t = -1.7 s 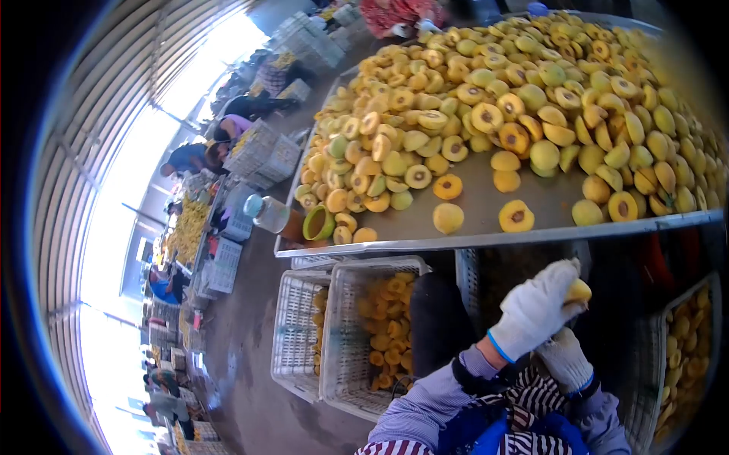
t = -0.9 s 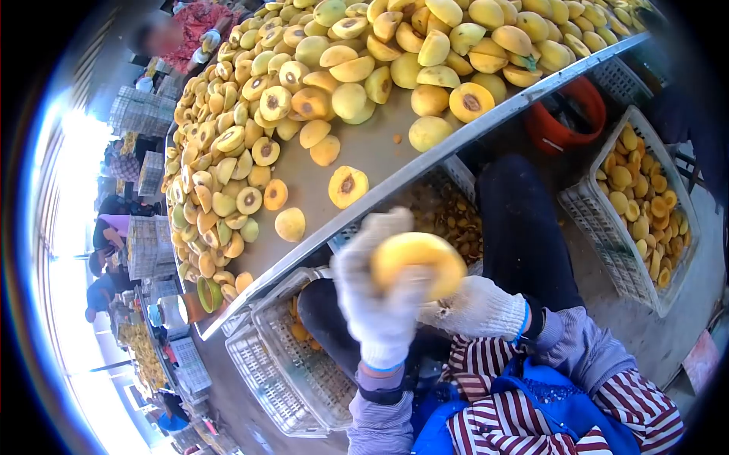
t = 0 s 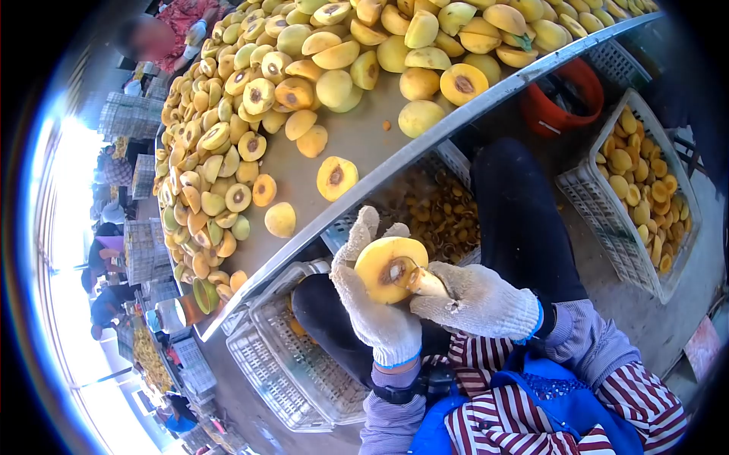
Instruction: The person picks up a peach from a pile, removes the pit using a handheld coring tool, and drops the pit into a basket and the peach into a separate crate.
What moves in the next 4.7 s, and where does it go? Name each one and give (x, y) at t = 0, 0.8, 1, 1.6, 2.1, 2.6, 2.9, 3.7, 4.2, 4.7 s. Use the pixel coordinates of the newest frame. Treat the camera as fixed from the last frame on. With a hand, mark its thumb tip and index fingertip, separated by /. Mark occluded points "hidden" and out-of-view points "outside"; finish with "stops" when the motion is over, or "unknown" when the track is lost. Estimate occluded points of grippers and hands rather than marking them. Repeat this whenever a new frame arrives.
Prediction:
coring tool with metal loop and wooden handle: (421, 280) (441, 269) (434, 276) (461, 235) (424, 284) (430, 282) (437, 278) (403, 309) (314, 368) (301, 365)
yellow peach half: (391, 268) (408, 261) (399, 264) (408, 266) (388, 259) (401, 264) (402, 261) (382, 268) (347, 279) (344, 258)
left hand: (332, 275)/(359, 226) (422, 306)/(368, 225) (371, 281)/(369, 221) (418, 263)/(385, 222) (342, 267)/(362, 227) (372, 279)/(368, 227) (417, 304)/(384, 242) (315, 362)/(307, 263) (266, 370)/(246, 293) (197, 283)/(256, 228)
right hand: (414, 309)/(417, 282) (437, 295)/(454, 322) (421, 307)/(440, 324) (443, 268)/(438, 270) (417, 313)/(421, 304) (418, 313)/(412, 313) (430, 305)/(432, 322) (384, 347)/(387, 345) (318, 382)/(350, 420) (305, 372)/(326, 403)

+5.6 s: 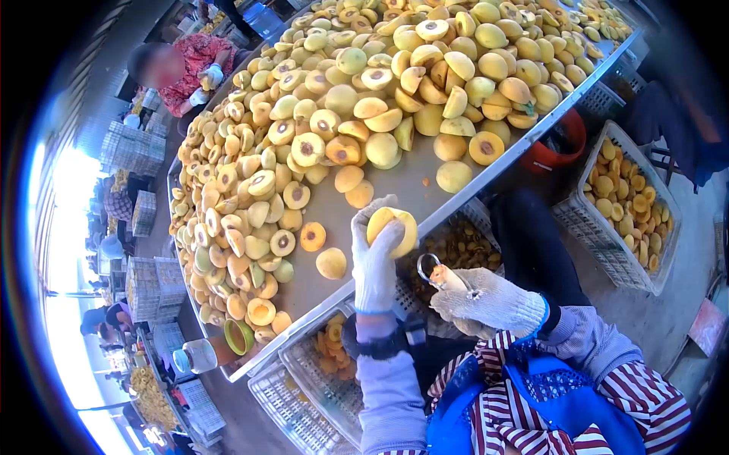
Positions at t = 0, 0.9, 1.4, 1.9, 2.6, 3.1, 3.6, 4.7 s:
coring tool with metal loop and wooden handle: (442, 276) (481, 343) (496, 397) (435, 335) (401, 319) (415, 282) (403, 280) (428, 329)
yellow peach half: (261, 312) (261, 312) (261, 312) (261, 312) (293, 373) hidden hidden hidden
yellow peach half: (392, 231) (470, 322) (474, 364) hidden hidden hidden hidden hidden
yellow peach half: hidden hidden hidden hidden hidden (233, 233) (299, 242) (390, 327)
left hand: (387, 218)/(386, 205) (457, 307)/(452, 292) (427, 371)/(466, 311) (288, 341)/(276, 338) (290, 371)/(274, 363) (249, 233)/(230, 241) (314, 244)/(282, 225) (334, 339)/(353, 288)
right hand: (436, 309)/(429, 305) (469, 372)/(493, 381) (515, 405)/(517, 414) (447, 354)/(466, 368) (407, 342)/(426, 354) (423, 304)/(433, 319) (401, 305)/(408, 307) (425, 361)/(428, 344)

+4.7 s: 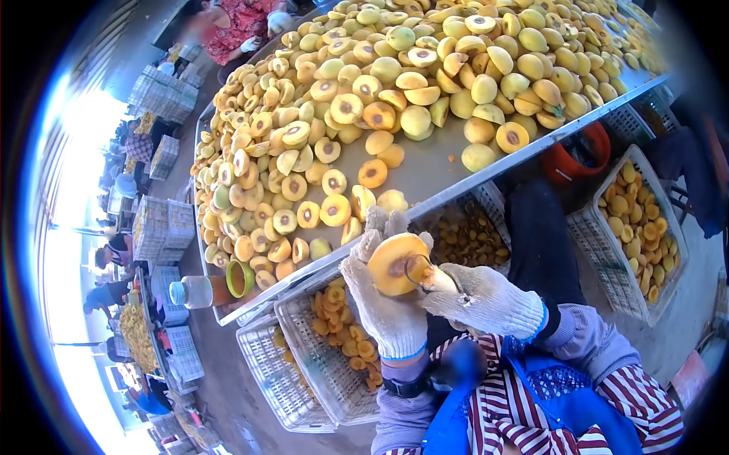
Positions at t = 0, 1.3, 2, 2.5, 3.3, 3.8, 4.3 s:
coring tool with metal loop and wooden handle: (433, 278) (438, 302) (428, 265) (430, 252) (435, 272) (447, 276) (440, 276)
yellow peach half: (335, 210) (335, 210) (344, 200) (406, 225) (418, 252) (401, 261) (416, 264)
left hand: (344, 263)/(371, 224) (344, 252)/(380, 229) (347, 196)/(332, 200) (371, 214)/(390, 194) (380, 240)/(392, 202) (390, 263)/(393, 227) (377, 270)/(389, 228)
right hand: (426, 306)/(430, 295) (461, 313)/(459, 335) (426, 291)/(425, 293) (420, 272)/(415, 267) (431, 299)/(436, 309) (439, 305)/(435, 297) (432, 299)/(435, 289)

